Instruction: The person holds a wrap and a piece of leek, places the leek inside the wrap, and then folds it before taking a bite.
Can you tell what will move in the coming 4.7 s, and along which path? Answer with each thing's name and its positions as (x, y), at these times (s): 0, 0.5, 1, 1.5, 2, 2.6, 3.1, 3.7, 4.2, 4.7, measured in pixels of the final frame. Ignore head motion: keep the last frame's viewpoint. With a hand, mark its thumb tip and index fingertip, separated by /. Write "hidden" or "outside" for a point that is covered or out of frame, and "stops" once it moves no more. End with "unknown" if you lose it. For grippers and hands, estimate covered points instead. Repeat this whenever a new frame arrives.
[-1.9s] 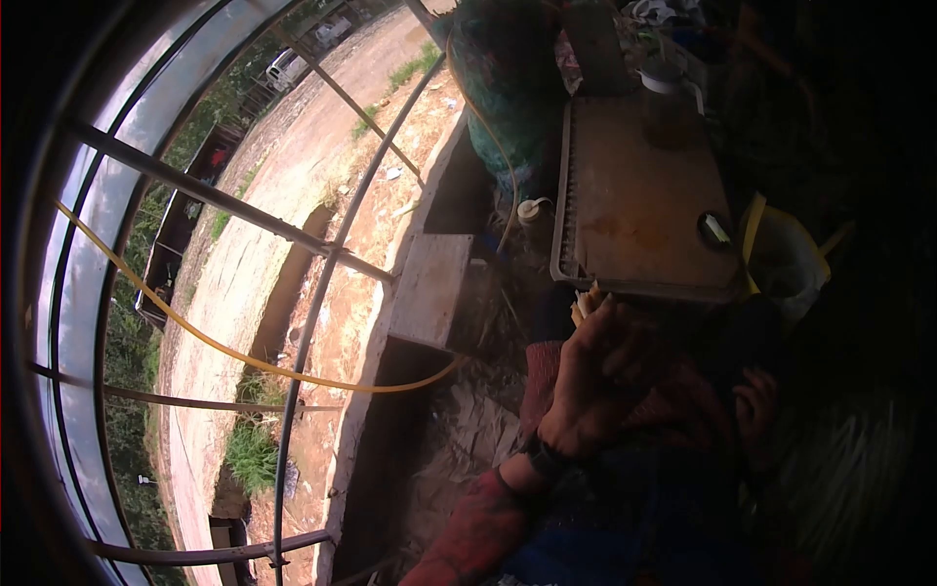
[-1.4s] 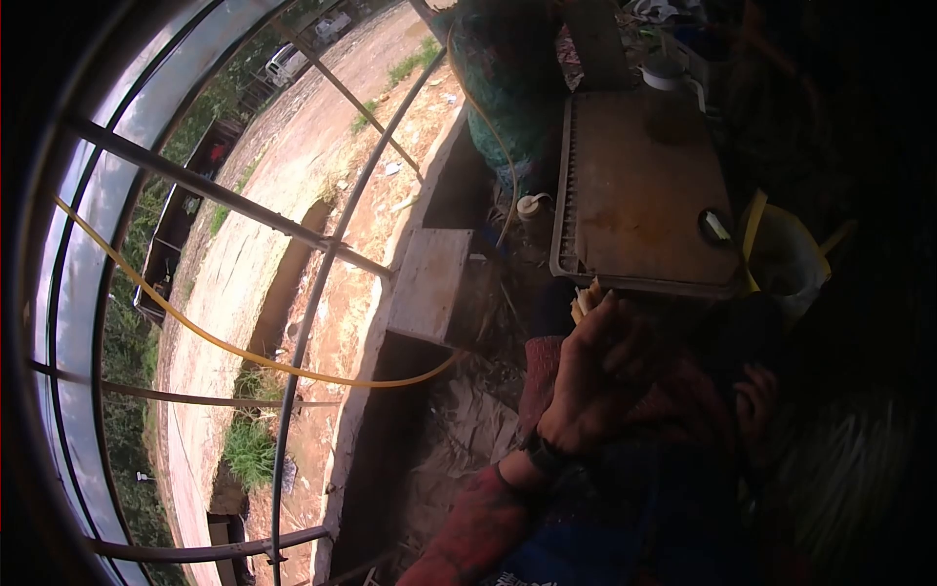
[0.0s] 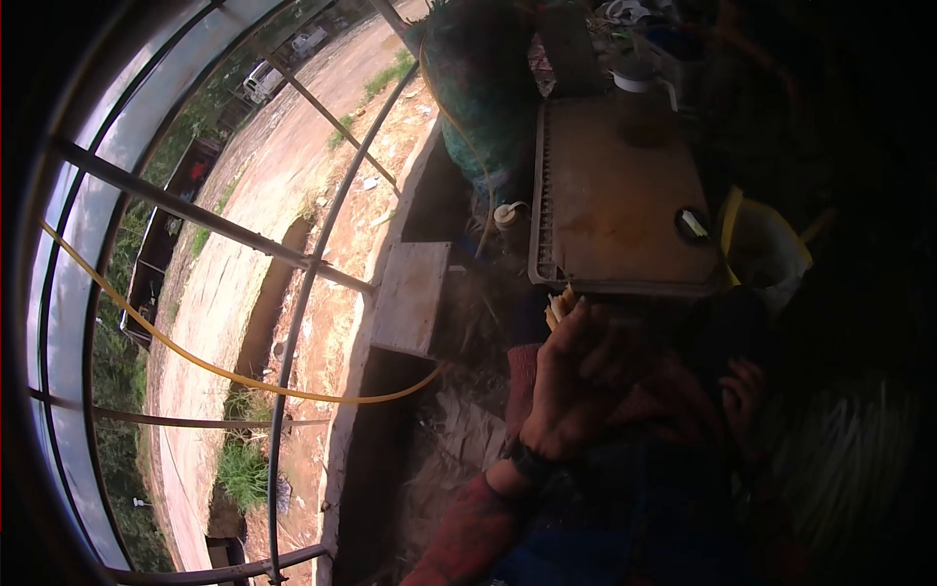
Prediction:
rolled flatbread wrap: (562, 309) (564, 303) (577, 316) (602, 325) (588, 304) (577, 303) (582, 306) stops
left hand: (580, 304)/(585, 337) (566, 300)/(586, 337) (585, 304)/(592, 357) (607, 311)/(623, 367) (586, 293)/(581, 346) (580, 292)/(572, 338) (584, 298)/(576, 346) (591, 301)/(582, 352) stops

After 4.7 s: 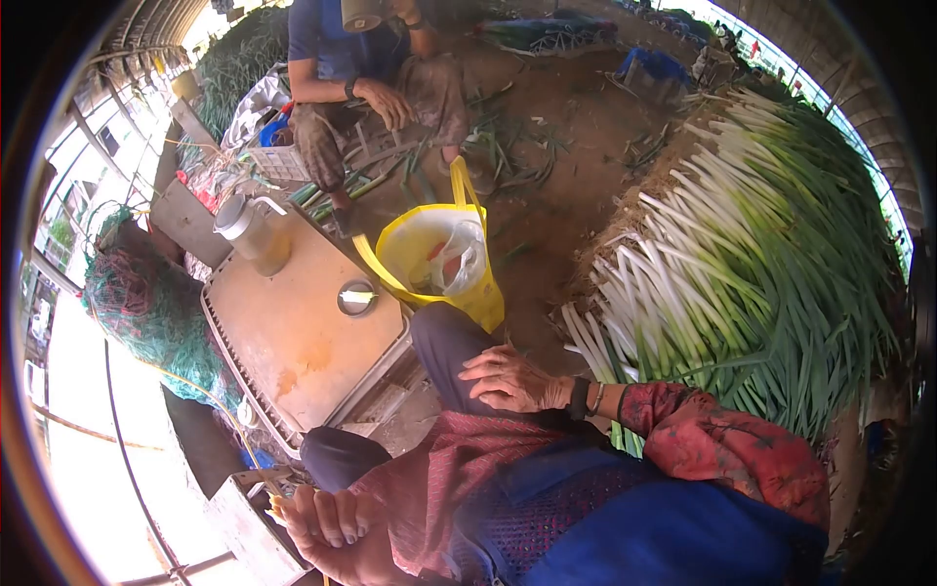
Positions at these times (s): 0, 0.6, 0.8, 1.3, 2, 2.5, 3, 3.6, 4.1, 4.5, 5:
left hand: (278, 498)/(309, 531) (278, 496)/(307, 530) (280, 497)/(309, 532) (285, 500)/(312, 534) (283, 498)/(314, 534) (283, 497)/(315, 532) (275, 499)/(311, 530) (266, 502)/(312, 534) (270, 498)/(315, 528) (273, 497)/(314, 520) (264, 501)/(283, 466)

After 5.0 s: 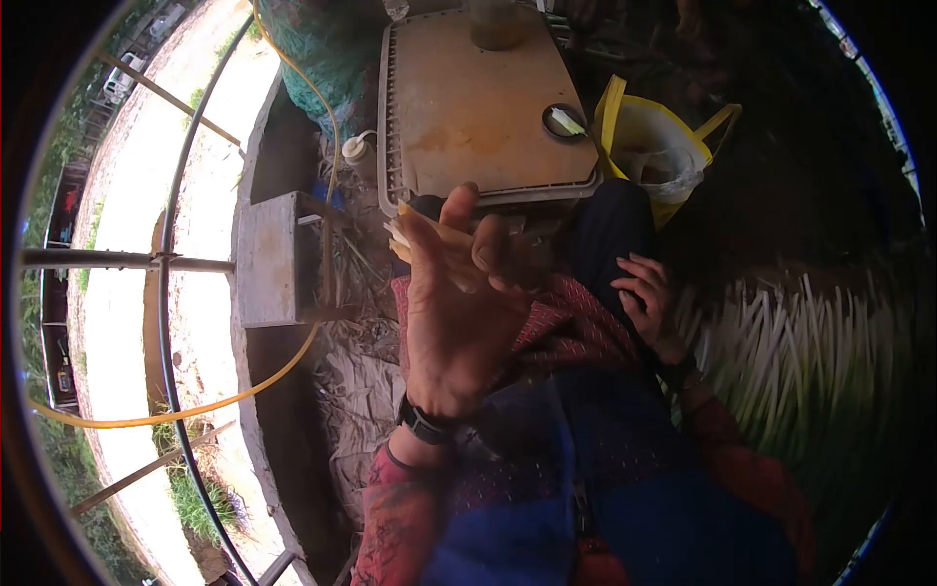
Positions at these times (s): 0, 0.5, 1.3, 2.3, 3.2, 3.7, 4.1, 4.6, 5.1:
rolled flatbread wrap: (432, 242) (440, 224) (396, 240) (487, 246) (659, 466) (643, 494) (638, 495) (632, 494) (617, 490)
left hand: (386, 215)/(471, 189) (391, 218)/(489, 195) (398, 228)/(439, 271) (587, 251)/(553, 268) (688, 486)/(660, 424) (687, 527)/(681, 445) (691, 528)/(663, 454) (696, 531)/(655, 459) (698, 512)/(644, 458)

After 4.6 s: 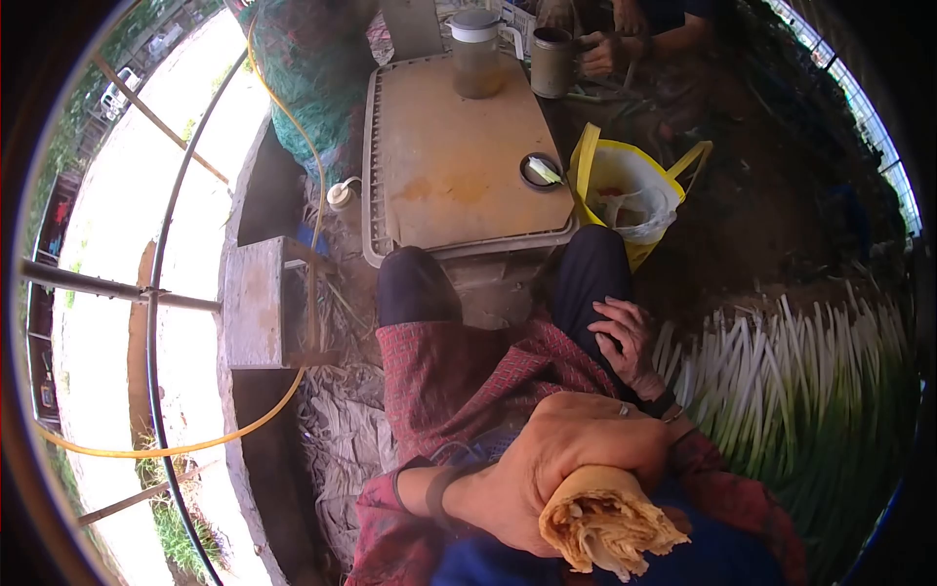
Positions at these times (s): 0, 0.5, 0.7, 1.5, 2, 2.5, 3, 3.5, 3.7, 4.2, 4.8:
rolled flatbread wrap: (606, 520) (592, 517) (587, 516) (623, 538) (646, 546) (669, 549) outside hidden hidden hidden hidden
left hand: (668, 548)/(625, 489) (670, 532)/(615, 489) (669, 537)/(614, 493) (686, 546)/(636, 506) (687, 563)/(662, 509) (744, 523)/(754, 477) outside/(798, 566) unknown
right hand: (601, 336)/(598, 328) (602, 336)/(598, 329) (602, 337)/(599, 330) (602, 337)/(599, 330) (602, 338)/(599, 331) (607, 344)/(606, 338) (605, 343)/(607, 336) (616, 352)/(618, 343) (603, 339)/(608, 333) (611, 342)/(617, 335) (601, 333)/(600, 330)

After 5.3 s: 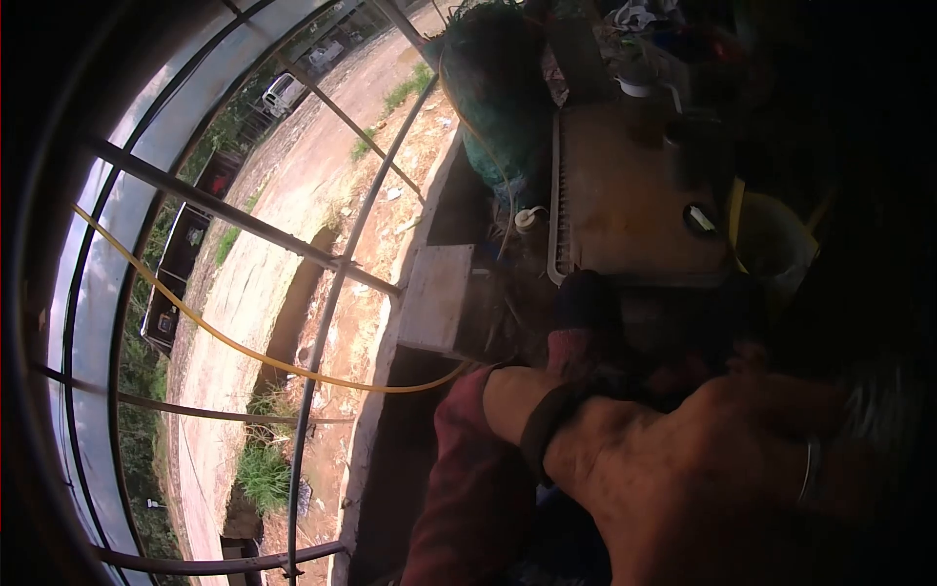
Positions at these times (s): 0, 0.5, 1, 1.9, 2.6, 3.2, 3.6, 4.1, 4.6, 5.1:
rolled flatbread wrap: hidden hidden hidden hidden hidden hidden (700, 412) (618, 232) (577, 276) (575, 278)
left hand: (784, 552)/(769, 520) (757, 550)/(743, 512) (754, 549)/(743, 508) (749, 547)/(752, 496) (778, 544)/(785, 485) (709, 564)/(759, 527) (740, 405)/(765, 383) (651, 246)/(644, 243) (591, 276)/(586, 284) (581, 279)/(573, 292)
right hand: (733, 369)/(732, 363) (732, 369)/(732, 363) (732, 371)/(732, 366) (732, 370)/(733, 365) (733, 368)/(733, 361) (730, 368)/(729, 361) (734, 367)/(733, 360) (726, 362)/(726, 347) (726, 344)/(729, 328) (732, 353)/(736, 337)

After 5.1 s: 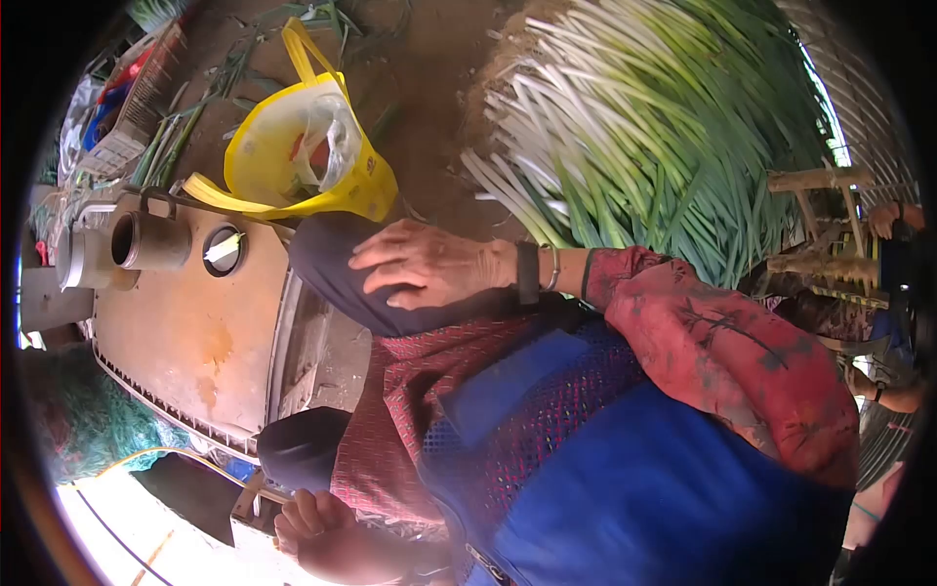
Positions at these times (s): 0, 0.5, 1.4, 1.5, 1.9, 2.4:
right hand: (398, 298)/(379, 286) (574, 308)/(571, 303) (553, 349)/(552, 347) (550, 349)/(549, 347) (555, 351)/(554, 352) (570, 346)/(566, 344)

